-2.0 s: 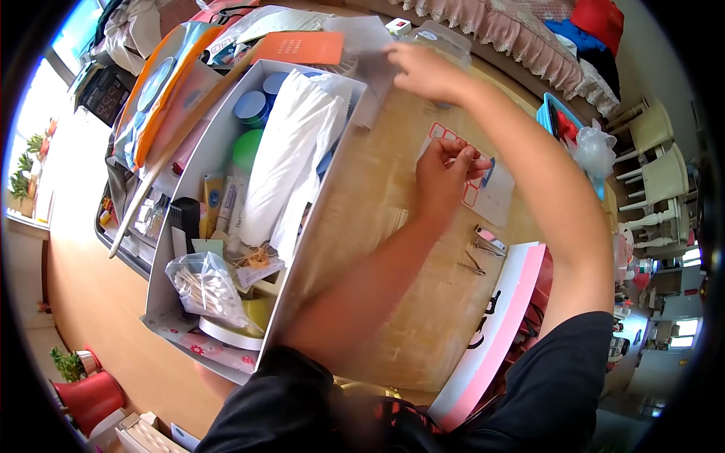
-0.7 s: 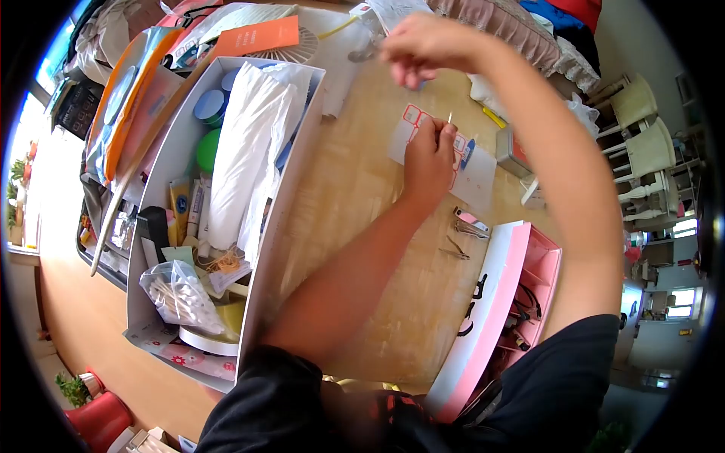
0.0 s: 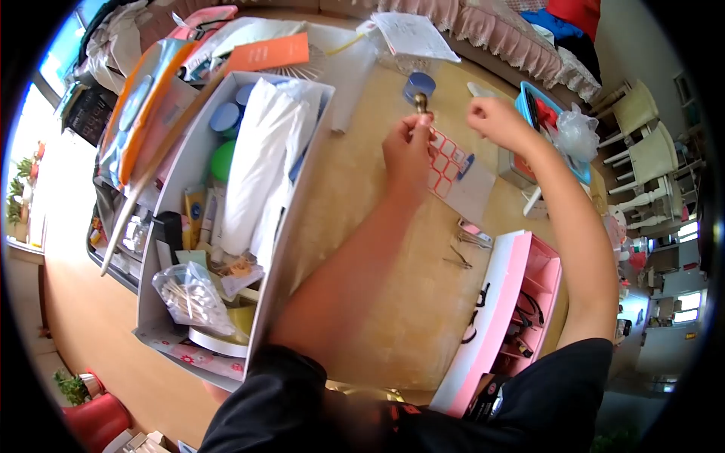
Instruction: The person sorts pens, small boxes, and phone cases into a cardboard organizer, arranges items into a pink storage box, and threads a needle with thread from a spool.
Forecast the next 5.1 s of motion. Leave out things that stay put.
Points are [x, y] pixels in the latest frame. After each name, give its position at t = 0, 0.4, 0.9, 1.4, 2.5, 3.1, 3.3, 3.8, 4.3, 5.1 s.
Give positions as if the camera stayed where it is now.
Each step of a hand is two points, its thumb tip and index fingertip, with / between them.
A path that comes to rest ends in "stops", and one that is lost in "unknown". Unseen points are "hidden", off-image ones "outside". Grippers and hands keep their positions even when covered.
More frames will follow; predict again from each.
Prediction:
awl with brown wooden handle: [421, 105] [438, 110] [444, 113] [425, 107] outside hidden [98, 435] [38, 266] [62, 232] [62, 214]
yellow-handled sewing tool: hidden hidden [483, 117] [535, 233] outside outside [110, 449] [44, 284] [67, 258] [82, 247]
long metal needle: hidden hidden hidden hidden outside outside [107, 443] hidden hidden [70, 222]
yellow and white plush pet bed with furry clothing: hidden hidden hidden hidden [70, 265] [70, 265] [70, 265] [70, 265] [70, 265] [136, 185]
left hand: [424, 116]/[430, 116] [439, 121]/[444, 124] [444, 124]/[448, 129] [433, 117]/[437, 121] outside outside [103, 438]/[109, 439] [41, 281]/[33, 255] [60, 244]/[76, 217] [140, 189]/[147, 175]
right hand: [471, 124]/[469, 122] [480, 127]/[477, 127] [482, 121]/[485, 116] [546, 241]/[539, 215] outside outside/[114, 445] unknown

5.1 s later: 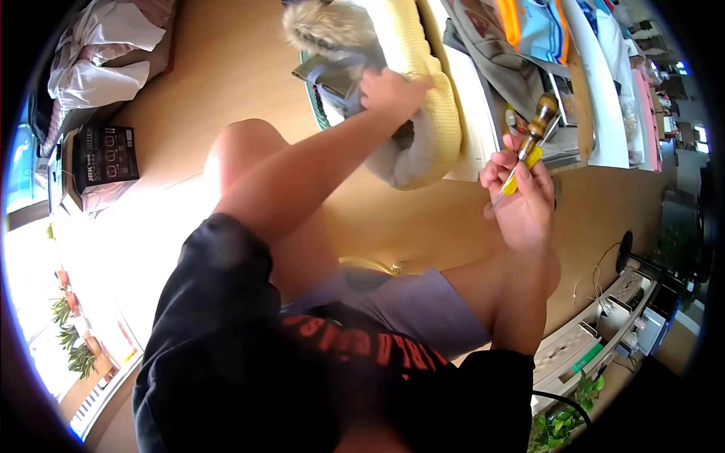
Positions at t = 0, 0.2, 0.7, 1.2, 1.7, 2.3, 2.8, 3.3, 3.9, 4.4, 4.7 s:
awl with brown wooden handle: [536, 129] [508, 144] [455, 184] [457, 190] [444, 199] [447, 179] [439, 188] [439, 180] [397, 173] [370, 181] [370, 181]
yellow-handled sewing tool: [522, 171] [502, 182] [464, 207] [467, 210] [452, 218] [453, 201] [435, 204] [435, 190] [408, 199] [385, 216] [382, 201]
long metal needle: [551, 131] [522, 147] [477, 179] [437, 205] [430, 211] [443, 198] [455, 185] [456, 181] [416, 179] hidden hidden
yellow and white plush pet bed with furry clothing: [391, 91] [383, 96] [380, 90] [353, 116] [212, 98] [235, 124] stops
teal plastic sewing basket: [317, 91] [317, 91] [317, 91] [317, 91] [317, 91] [360, 80] [356, 167] [361, 188] stops
left hand: [432, 84]/[390, 76] [416, 80]/[379, 38] [382, 88]/[325, 79] [333, 62]/[323, 49] [199, 82]/[191, 78] [326, 122]/[318, 120] [314, 241]/[315, 234] [409, 185]/[421, 185] [368, 162]/[371, 162] [348, 179]/[350, 177] [338, 198]/[342, 195]
right hand: [525, 168]/[503, 135] [495, 180]/[476, 154] [453, 210]/[439, 197] [459, 220]/[442, 205] [445, 225]/[436, 217] [444, 204]/[435, 198] [429, 217]/[420, 204] [424, 200]/[416, 187] [397, 200]/[389, 186] [384, 216]/[378, 206] [378, 229]/[369, 215]

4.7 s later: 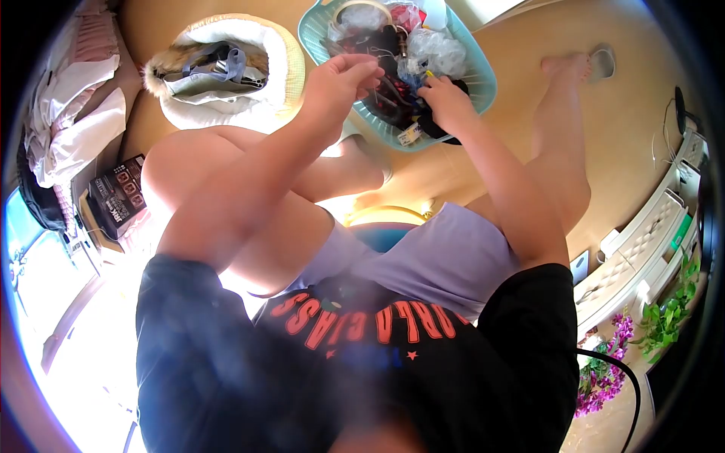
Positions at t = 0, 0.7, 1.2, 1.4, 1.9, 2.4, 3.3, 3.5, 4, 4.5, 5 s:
yellow-handled sewing tool: [429, 76] [397, 49] stops
large spool of black thread: [455, 93] [452, 90] [441, 98] [441, 97] [456, 94] [492, 86] [656, 78] [664, 82] hidden [668, 91] [674, 112]
left hand: [372, 63]/[376, 61] [426, 95]/[433, 97] [402, 58]/[414, 58] [401, 72]/[400, 62] [466, 135]/[459, 115] [518, 85]/[500, 52] unknown
right hand: [439, 105]/[421, 93] [438, 111]/[426, 100] [466, 99]/[440, 88] [462, 101]/[446, 101] [448, 77]/[441, 76] [458, 93]/[440, 84] [635, 25]/[608, 33] unknown

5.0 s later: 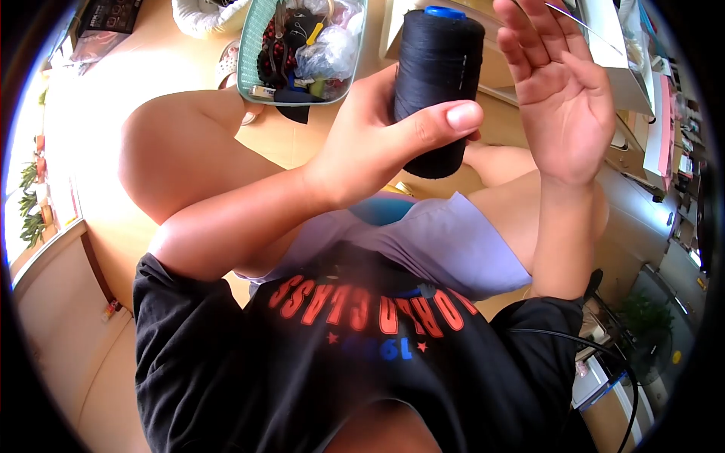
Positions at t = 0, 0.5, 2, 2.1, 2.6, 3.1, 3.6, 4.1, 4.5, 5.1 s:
long metal needle: [580, 25] [576, 34] [534, 124] [535, 125] [538, 147] [533, 182] [527, 195] [528, 195] [517, 178] [521, 179]
large spool of black thread: [437, 91] [430, 96] [437, 115] [441, 116] [450, 123] [449, 123] [446, 120] [449, 129] [457, 134] [462, 138]
left hand: [470, 95]/[465, 96] [448, 69]/[463, 112] [487, 158]/[467, 127] [487, 160]/[467, 127] [489, 179]/[478, 134] [482, 218]/[474, 144] [471, 219]/[478, 152] [502, 227]/[496, 150] [467, 203]/[481, 155] [481, 195]/[493, 160]
right hand: [581, 38]/outside [588, 41]/[540, 2] [569, 122]/[523, 127] [572, 122]/[525, 128] [571, 134]/[532, 155] [556, 176]/[518, 198] [551, 184]/[513, 205] [548, 193]/[511, 209] [550, 168]/[511, 184] [559, 175]/[510, 181]

